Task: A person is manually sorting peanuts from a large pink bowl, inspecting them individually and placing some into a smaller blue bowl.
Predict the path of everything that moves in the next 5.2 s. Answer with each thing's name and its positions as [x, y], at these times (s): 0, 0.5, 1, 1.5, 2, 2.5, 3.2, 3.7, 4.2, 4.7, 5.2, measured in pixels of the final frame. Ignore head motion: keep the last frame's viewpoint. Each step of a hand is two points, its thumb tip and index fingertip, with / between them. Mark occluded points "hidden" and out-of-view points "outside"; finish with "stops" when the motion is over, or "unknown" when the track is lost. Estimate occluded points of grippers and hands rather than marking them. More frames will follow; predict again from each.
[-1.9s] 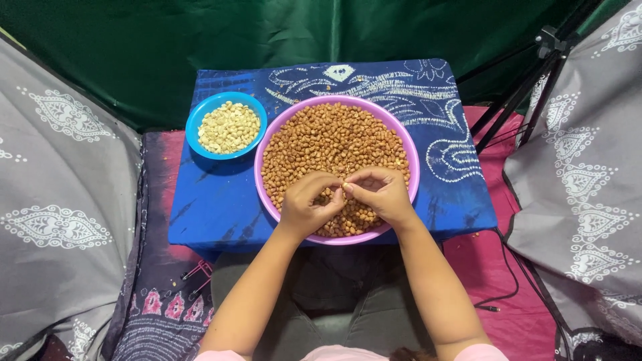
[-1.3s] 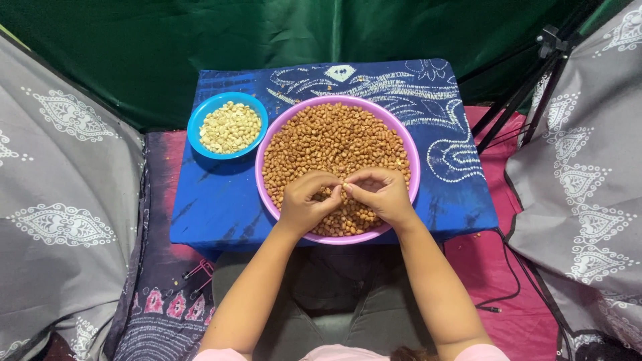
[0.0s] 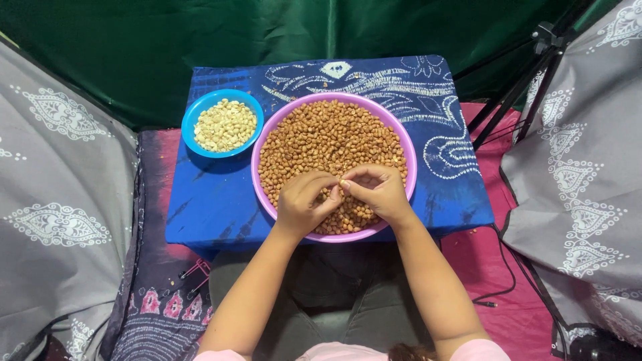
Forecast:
right hand: [345, 186]/[345, 177] [346, 183]/[346, 176] [346, 184]/[346, 176] [345, 185]/[345, 177] [347, 185]/[346, 177] [346, 181]/[345, 173] [342, 179]/[343, 180] [344, 180]/[344, 184] [345, 182]/[345, 186] [345, 180]/[344, 181] [359, 171]/[356, 189]

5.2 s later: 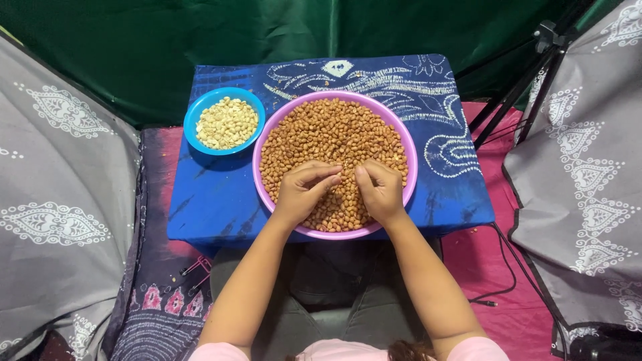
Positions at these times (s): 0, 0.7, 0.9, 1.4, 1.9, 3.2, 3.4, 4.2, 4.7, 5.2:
right hand: [361, 166]/[357, 184] [345, 175]/[344, 174] stops

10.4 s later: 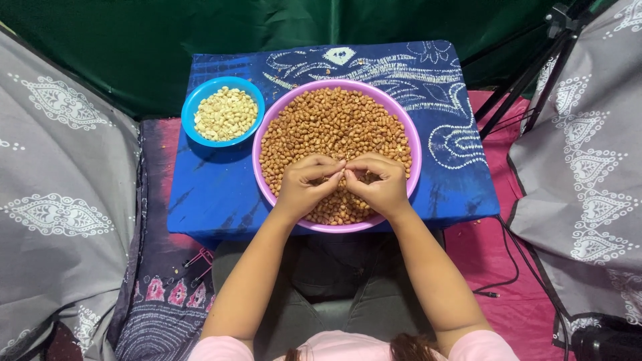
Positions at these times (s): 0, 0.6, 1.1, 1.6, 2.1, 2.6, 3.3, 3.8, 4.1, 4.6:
right hand: [345, 170]/[344, 170] [346, 170]/[345, 171] [342, 173]/[346, 174] [339, 174]/[344, 168] [346, 166]/[346, 170] [345, 169]/[345, 167] [359, 162]/[351, 165] [346, 163]/[345, 165] [350, 160]/[347, 162] [346, 168]/[346, 164]

